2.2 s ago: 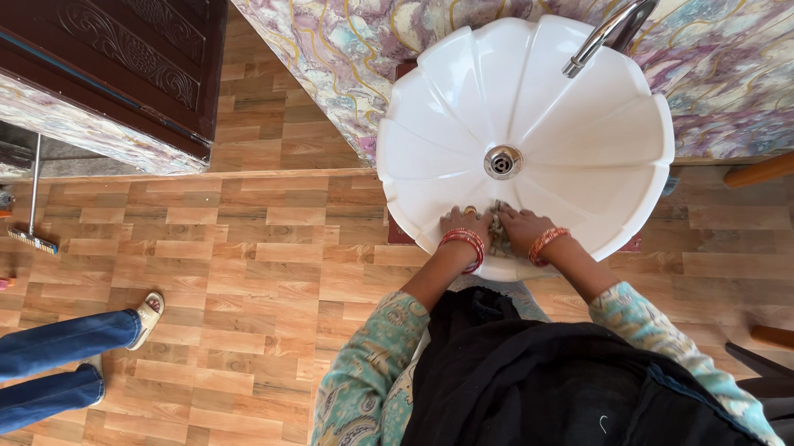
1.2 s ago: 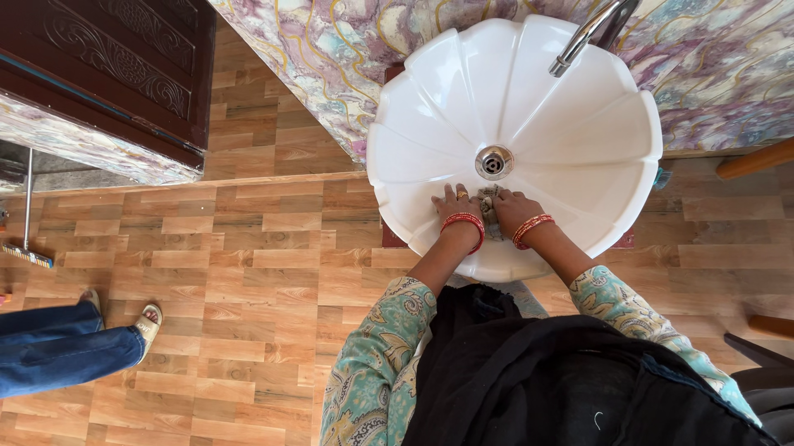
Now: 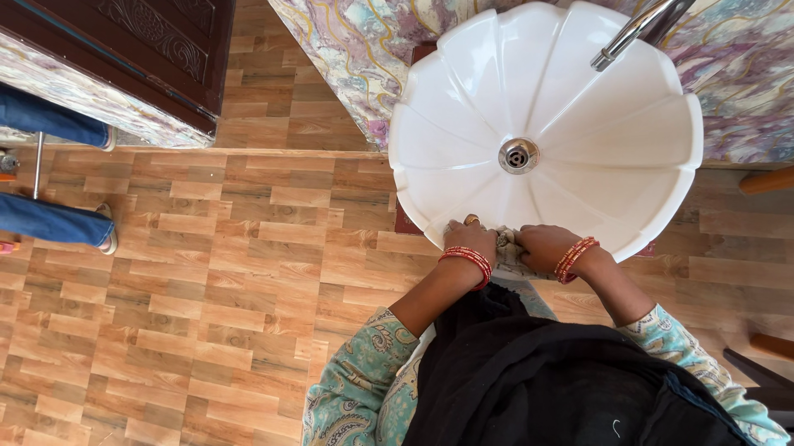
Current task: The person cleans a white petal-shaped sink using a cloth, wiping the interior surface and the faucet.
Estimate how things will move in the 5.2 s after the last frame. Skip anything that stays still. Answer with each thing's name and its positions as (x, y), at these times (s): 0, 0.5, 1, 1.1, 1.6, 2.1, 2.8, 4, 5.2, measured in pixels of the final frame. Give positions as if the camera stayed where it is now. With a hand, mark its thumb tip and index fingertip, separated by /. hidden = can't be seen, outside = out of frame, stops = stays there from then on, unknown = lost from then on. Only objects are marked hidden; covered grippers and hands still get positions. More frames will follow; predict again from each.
grey-beige cleaning cloth: (507, 251) (504, 208) (501, 229) (500, 210) (480, 247) (481, 208) (480, 203) (452, 193) (485, 175)
left hand: (487, 249)/(488, 238) (486, 217)/(484, 207) (482, 230)/(479, 224) (484, 214)/(480, 208) (459, 239)/(458, 231) (462, 208)/(460, 202) (460, 205)/(460, 196) (436, 182)/(439, 174) (475, 185)/(473, 185)
right hand: (526, 254)/(528, 252) (517, 220)/(515, 209) (513, 236)/(515, 229) (513, 224)/(511, 210) (495, 247)/(499, 247) (490, 216)/(497, 211) (486, 212)/(492, 209) (454, 214)/(460, 211) (495, 199)/(494, 180)

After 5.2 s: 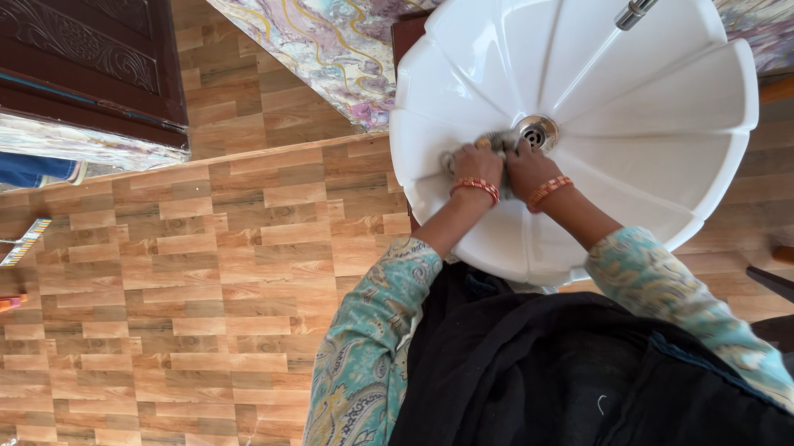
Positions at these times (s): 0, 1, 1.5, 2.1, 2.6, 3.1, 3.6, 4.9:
grey-beige cleaning cloth: (499, 151) (518, 180) (514, 171) (524, 176) (524, 190) (545, 206) (519, 164) (558, 197)
left hand: (489, 164)/(485, 163) (501, 203)/(492, 186) (499, 188)/(491, 169) (512, 185)/(507, 175) (513, 210)/(502, 195) (523, 226)/(520, 217) (514, 188)/(507, 187) (550, 216)/(544, 211)
right hand: (514, 176)/(509, 154) (537, 216)/(525, 194) (532, 192)/(531, 177) (524, 202)/(533, 189) (546, 212)/(539, 202) (573, 219)/(563, 212) (540, 184)/(528, 175) (575, 198)/(567, 190)

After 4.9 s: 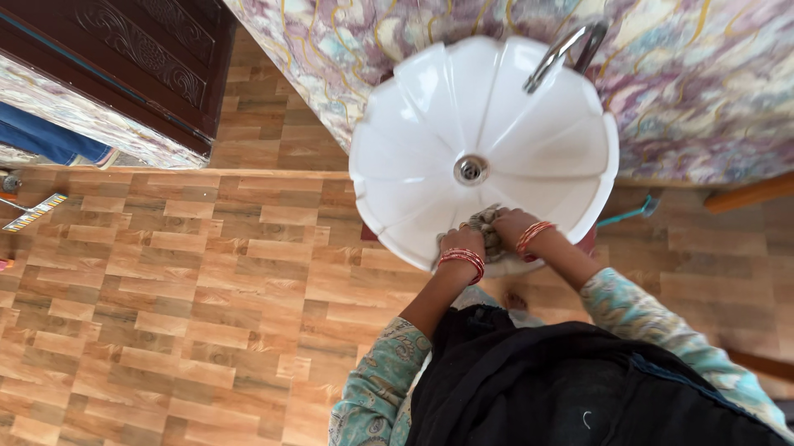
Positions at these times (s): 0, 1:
grey-beige cleaning cloth: (488, 233) (480, 194)
left hand: (476, 245)/(474, 242) (478, 215)/(474, 211)
right hand: (502, 237)/(498, 231) (504, 209)/(493, 192)

